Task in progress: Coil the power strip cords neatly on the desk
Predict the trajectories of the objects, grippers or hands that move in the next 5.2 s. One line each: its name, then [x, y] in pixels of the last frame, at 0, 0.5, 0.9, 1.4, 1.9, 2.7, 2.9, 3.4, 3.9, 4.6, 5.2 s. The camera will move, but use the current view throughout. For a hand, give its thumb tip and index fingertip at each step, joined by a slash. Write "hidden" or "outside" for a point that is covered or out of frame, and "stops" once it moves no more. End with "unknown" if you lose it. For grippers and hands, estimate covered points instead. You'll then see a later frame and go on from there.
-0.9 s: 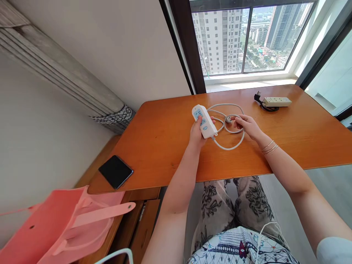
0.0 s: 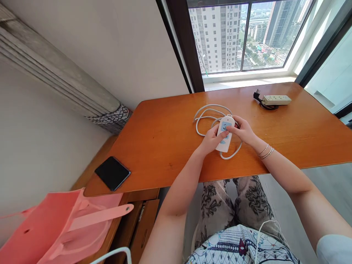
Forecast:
white power strip with blue sockets and white cord: [225, 134] [225, 136] [227, 136] [230, 132] [234, 124] [180, 106] [186, 106] [208, 110] [225, 118] [228, 123] [233, 130]
left hand: [231, 131]/[229, 129] [232, 132]/[229, 131] [215, 121]/[215, 123] [216, 120]/[217, 122] [234, 135]/[230, 126] [185, 110]/[188, 106] [192, 112]/[192, 109] [212, 118]/[209, 115] [229, 132]/[222, 119] [228, 134]/[227, 126] [231, 139]/[232, 131]
right hand: [224, 128]/[225, 122] [224, 127]/[223, 116] [226, 126]/[223, 112] [229, 120]/[229, 109] [238, 112]/[238, 104] [222, 140]/[220, 132] [231, 124]/[229, 124] [231, 118]/[235, 112] [230, 118]/[233, 121] [239, 111]/[239, 115] [240, 111]/[238, 109]

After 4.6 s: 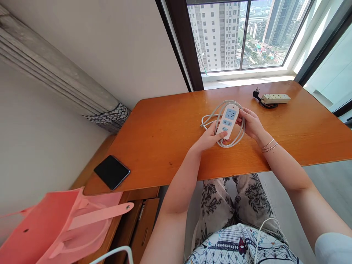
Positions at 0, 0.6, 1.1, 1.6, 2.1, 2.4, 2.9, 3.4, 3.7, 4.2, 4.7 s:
white power strip with blue sockets and white cord: [228, 122] [233, 129] [232, 127] [232, 126] [223, 117] [198, 106] [176, 105] [186, 106] [188, 106] [210, 112] [224, 122]
left hand: [228, 132]/[226, 124] [231, 138]/[231, 130] [232, 137]/[228, 130] [231, 134]/[224, 118] [222, 125]/[220, 119] [199, 110]/[200, 109] [175, 106]/[180, 105] [184, 106]/[187, 106] [187, 107]/[190, 107] [211, 114]/[208, 116] [222, 126]/[222, 125]
right hand: [238, 109]/[238, 114] [240, 109]/[238, 107] [233, 117]/[234, 109] [233, 119]/[233, 105] [256, 99]/[236, 101] [232, 116]/[223, 118] [254, 102]/[250, 107] [259, 97]/[257, 97] [238, 117]/[241, 105] [250, 100]/[247, 93] [243, 105]/[238, 96]

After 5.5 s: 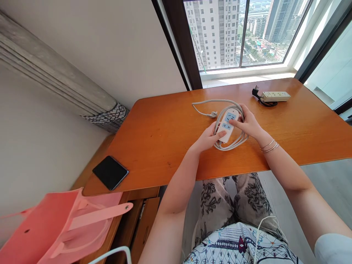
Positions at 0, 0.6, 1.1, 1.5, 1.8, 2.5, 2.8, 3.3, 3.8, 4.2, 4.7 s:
white power strip with blue sockets and white cord: [228, 125] [229, 125] [228, 128] [231, 123] [231, 121] [218, 113] [204, 107] [188, 103] [204, 108] [207, 110] [218, 115]
left hand: [228, 131]/[226, 126] [228, 129]/[225, 127] [215, 122]/[214, 110] [216, 124]/[224, 121] [220, 120]/[224, 119] [214, 121]/[214, 116] [198, 112]/[206, 113] [186, 109]/[190, 105] [205, 114]/[202, 112] [211, 116]/[204, 116] [222, 122]/[213, 118]
right hand: [227, 121]/[231, 109] [229, 119]/[232, 109] [229, 121]/[229, 110] [234, 113]/[234, 105] [235, 112]/[234, 104] [248, 98]/[228, 106] [223, 122]/[220, 119] [230, 123]/[229, 118] [231, 117]/[228, 115] [232, 120]/[229, 119] [229, 119]/[230, 116]

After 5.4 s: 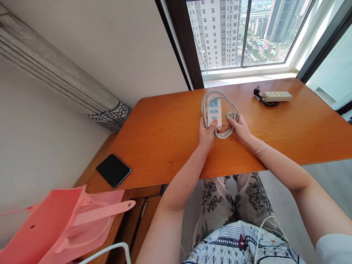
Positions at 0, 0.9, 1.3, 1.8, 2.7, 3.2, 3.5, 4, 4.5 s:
white power strip with blue sockets and white cord: [215, 112] [208, 116] [208, 114] [210, 113] [213, 120] [213, 121] [212, 121] [236, 117] [305, 119]
left hand: [219, 117]/[211, 118] [211, 115]/[207, 119] [202, 114]/[210, 114] [205, 114]/[213, 111] [209, 119]/[212, 118] [213, 119]/[214, 120] [212, 120]/[212, 119] [219, 123]/[214, 115] [221, 127]/[221, 122]
right hand: [226, 118]/[232, 117] [240, 109]/[235, 115] [235, 109]/[235, 114] [238, 106]/[237, 114] [240, 111]/[236, 117] [239, 117]/[238, 113] [231, 140]/[227, 134] [241, 140]/[246, 138] [281, 127]/[286, 128]

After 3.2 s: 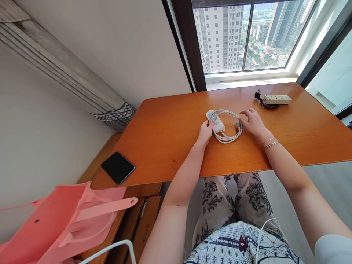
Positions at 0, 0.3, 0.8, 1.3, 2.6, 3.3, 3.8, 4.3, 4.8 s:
white power strip with blue sockets and white cord: [216, 122] [215, 122] [237, 119] [304, 121] [300, 121] stops
left hand: [215, 120]/[216, 121] [214, 122]/[214, 120] [221, 124]/[216, 117] [223, 128]/[223, 123] [219, 131]/[218, 127] stops
right hand: [240, 118]/[239, 115] [232, 141]/[228, 135] [242, 141]/[247, 139] [281, 129]/[286, 131] [226, 137]/[225, 128] stops

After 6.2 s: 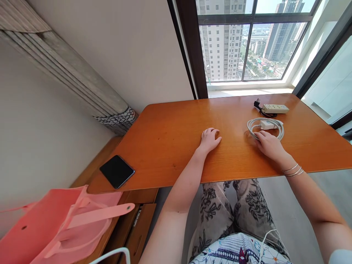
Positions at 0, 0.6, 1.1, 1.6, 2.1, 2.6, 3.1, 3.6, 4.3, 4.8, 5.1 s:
white power strip with blue sockets and white cord: [268, 125] [222, 119] [224, 118] [225, 119] [226, 120] [223, 120] [221, 120] stops
left hand: [220, 138]/[220, 132] [209, 125]/[214, 126] [212, 124]/[213, 130] [214, 131]/[212, 123] [207, 123]/[214, 118] [214, 130]/[210, 123] [204, 123]/[204, 123] [209, 123]/[207, 121] [196, 119]/[195, 115] [209, 127]/[206, 122] [208, 126]/[206, 121]
right hand: [256, 140]/[254, 136] [222, 142]/[220, 131] [224, 134]/[222, 133] [225, 134]/[221, 130] [226, 131]/[224, 124] [265, 113]/[264, 109] [299, 112]/[290, 109] [249, 113]/[248, 114] [247, 117]/[246, 114] [263, 120]/[268, 116] [257, 108]/[257, 107]

